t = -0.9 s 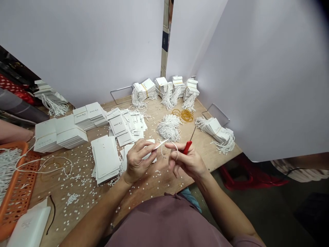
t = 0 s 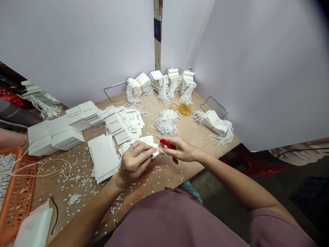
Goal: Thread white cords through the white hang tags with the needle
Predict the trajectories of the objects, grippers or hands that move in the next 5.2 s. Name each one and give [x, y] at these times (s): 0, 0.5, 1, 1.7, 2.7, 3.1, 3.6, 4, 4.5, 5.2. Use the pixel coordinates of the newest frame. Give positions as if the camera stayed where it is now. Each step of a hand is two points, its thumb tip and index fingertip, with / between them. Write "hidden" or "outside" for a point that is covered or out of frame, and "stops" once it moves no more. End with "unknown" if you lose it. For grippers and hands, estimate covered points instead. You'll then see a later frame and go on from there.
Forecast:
red-handled needle: [167, 143] [184, 116] [177, 134] [165, 146] [155, 152] [157, 137] [152, 136] [155, 133] [152, 139] [150, 137]
pair of white hang tags: [154, 150] [144, 152] [119, 127] stops
long plain white hang tag: [104, 156] [104, 156] [103, 157] [100, 157] [133, 168] [114, 161] [116, 160] [117, 162] stops
left hand: [151, 155]/[159, 151] [141, 140]/[142, 138] [100, 144]/[97, 138] [111, 172]/[108, 159] [134, 157]/[135, 153] [110, 153]/[113, 152] [110, 155]/[112, 154] [111, 156]/[112, 153] stops
right hand: [160, 151]/[164, 152] [172, 116]/[174, 118] [167, 138]/[168, 136] [158, 149]/[158, 152] [143, 157]/[146, 156] [151, 148]/[152, 138] [148, 149]/[150, 139] [153, 141]/[152, 137] [148, 149]/[150, 141] [149, 147]/[148, 142]

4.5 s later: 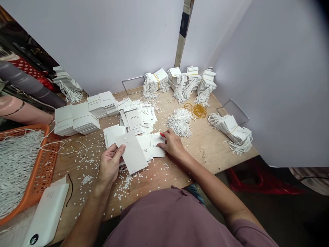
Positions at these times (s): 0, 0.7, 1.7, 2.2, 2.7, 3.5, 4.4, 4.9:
red-handled needle: [163, 135] [162, 133] [164, 135] [172, 144] [170, 142] [190, 155] [219, 140] [194, 127]
long plain white hang tag: [132, 153] [132, 154] [152, 150] [154, 156] [157, 159] [174, 164] [201, 160] [185, 147]
short printed white hang tag: [158, 145] [157, 147] [156, 153] [155, 156] [159, 158] [177, 162] [203, 157] [188, 145]
white cord: hidden hidden hidden hidden hidden hidden [185, 120] [178, 130]
left hand: [127, 146]/[127, 144] [126, 146]/[126, 144] [148, 145]/[147, 151] [150, 144]/[150, 144] [154, 147]/[156, 145] [175, 152]/[175, 151] [183, 124]/[182, 127] [179, 127]/[176, 131]
right hand: [158, 144]/[161, 137] [159, 142]/[159, 138] [155, 142]/[160, 142] [160, 144]/[155, 142] [161, 143]/[164, 148] [180, 153]/[177, 145] [209, 139]/[205, 137] [188, 126]/[183, 127]

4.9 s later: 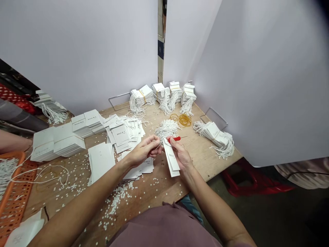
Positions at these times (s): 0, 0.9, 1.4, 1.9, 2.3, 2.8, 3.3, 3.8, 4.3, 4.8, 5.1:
red-handled needle: [177, 139] [196, 149] [170, 161] [187, 156] [174, 154] [171, 148] [171, 128] [164, 153] [160, 159] [154, 150] [153, 148]
long plain white hang tag: [171, 159] [157, 166] [153, 168] [150, 165] [155, 164] [153, 169] [116, 134] [117, 138] stops
short printed white hang tag: [172, 157] [157, 164] [153, 166] [150, 163] [156, 163] [155, 167] [116, 131] [118, 136] stops
white cord: [161, 144] [158, 150] [158, 155] [163, 157] [165, 159] [161, 166] hidden hidden hidden hidden hidden
long plain white hang tag: [101, 159] [101, 159] [101, 159] [101, 159] [101, 159] [101, 159] [101, 159] [99, 168] [97, 169] [76, 174] [89, 175]
left hand: [162, 141]/[160, 144] [156, 151]/[154, 159] [152, 154]/[150, 163] [150, 155]/[151, 160] [150, 171]/[158, 163] [151, 171]/[158, 169] [114, 124]/[111, 122] [100, 159]/[97, 154] [98, 162]/[91, 155] [84, 158]/[84, 152] [89, 164]/[86, 160]
right hand: [170, 138]/[167, 139] [185, 146]/[179, 146] [161, 165]/[160, 154] [173, 165]/[166, 167] [157, 164]/[156, 156] [166, 148]/[169, 153] [161, 131]/[162, 128] [155, 154]/[157, 154] [153, 162]/[153, 164] [149, 159]/[152, 152] [149, 159]/[151, 150]

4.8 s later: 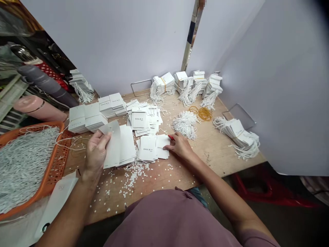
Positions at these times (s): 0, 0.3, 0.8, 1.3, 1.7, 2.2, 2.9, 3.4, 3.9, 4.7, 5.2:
red-handled needle: [171, 138] [170, 136] [166, 146] [155, 135] [157, 136] [175, 126] [167, 134] [170, 142] [191, 150] [224, 154] [232, 155]
long plain white hang tag: [111, 144] [119, 147] [123, 153] [121, 155] [125, 153] [131, 151] [151, 152] [155, 160] [169, 158] [205, 164] [212, 166]
short printed white hang tag: [148, 148] [148, 148] [148, 148] [148, 148] [148, 148] [156, 140] [152, 155] [155, 159] [168, 157] [204, 163] [212, 164]
left hand: [113, 133]/[112, 128] [116, 139]/[113, 136] [121, 143]/[117, 140] [118, 145]/[114, 143] [121, 144]/[120, 141] [128, 143]/[128, 141] [149, 143]/[149, 139] [156, 145]/[156, 143] [169, 146]/[167, 144] [189, 143]/[190, 144] [191, 134]/[190, 138]
right hand: [166, 146]/[168, 139] [165, 146]/[168, 137] [165, 152]/[165, 147] [149, 146]/[152, 138] [150, 145]/[155, 140] [161, 134]/[163, 134] [155, 143]/[156, 134] [162, 142]/[161, 146] [181, 148]/[176, 146] [213, 149]/[207, 147] [222, 149]/[214, 149]

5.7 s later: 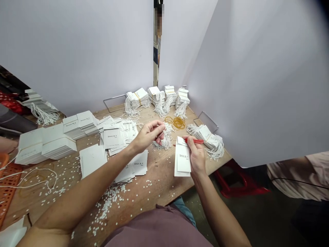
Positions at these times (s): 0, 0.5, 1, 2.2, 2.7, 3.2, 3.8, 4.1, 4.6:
red-handled needle: [197, 141] [171, 139] [158, 141] [156, 153] [150, 156] [156, 153] [167, 156] [162, 158] [169, 162]
long plain white hang tag: [182, 158] [167, 160] [153, 166] [145, 170] [145, 167] [143, 171] [136, 163] [139, 166] [146, 168]
short printed white hang tag: [184, 156] [168, 157] [155, 162] [147, 168] [146, 167] [144, 170] [137, 161] [140, 164] [147, 166]
white cord: [165, 129] [138, 136] [140, 147] [146, 153] hidden hidden [148, 163] [149, 162] [166, 171]
left hand: [167, 127]/[166, 130] [142, 139]/[140, 135] [141, 146]/[139, 143] unknown
right hand: [188, 137]/[183, 139] [165, 136]/[160, 138] [152, 140]/[148, 143] [153, 155]/[150, 148] [149, 155]/[144, 147] [147, 153]/[150, 153] [160, 165]/[154, 165] [143, 169]/[142, 157] [155, 174]/[154, 166]

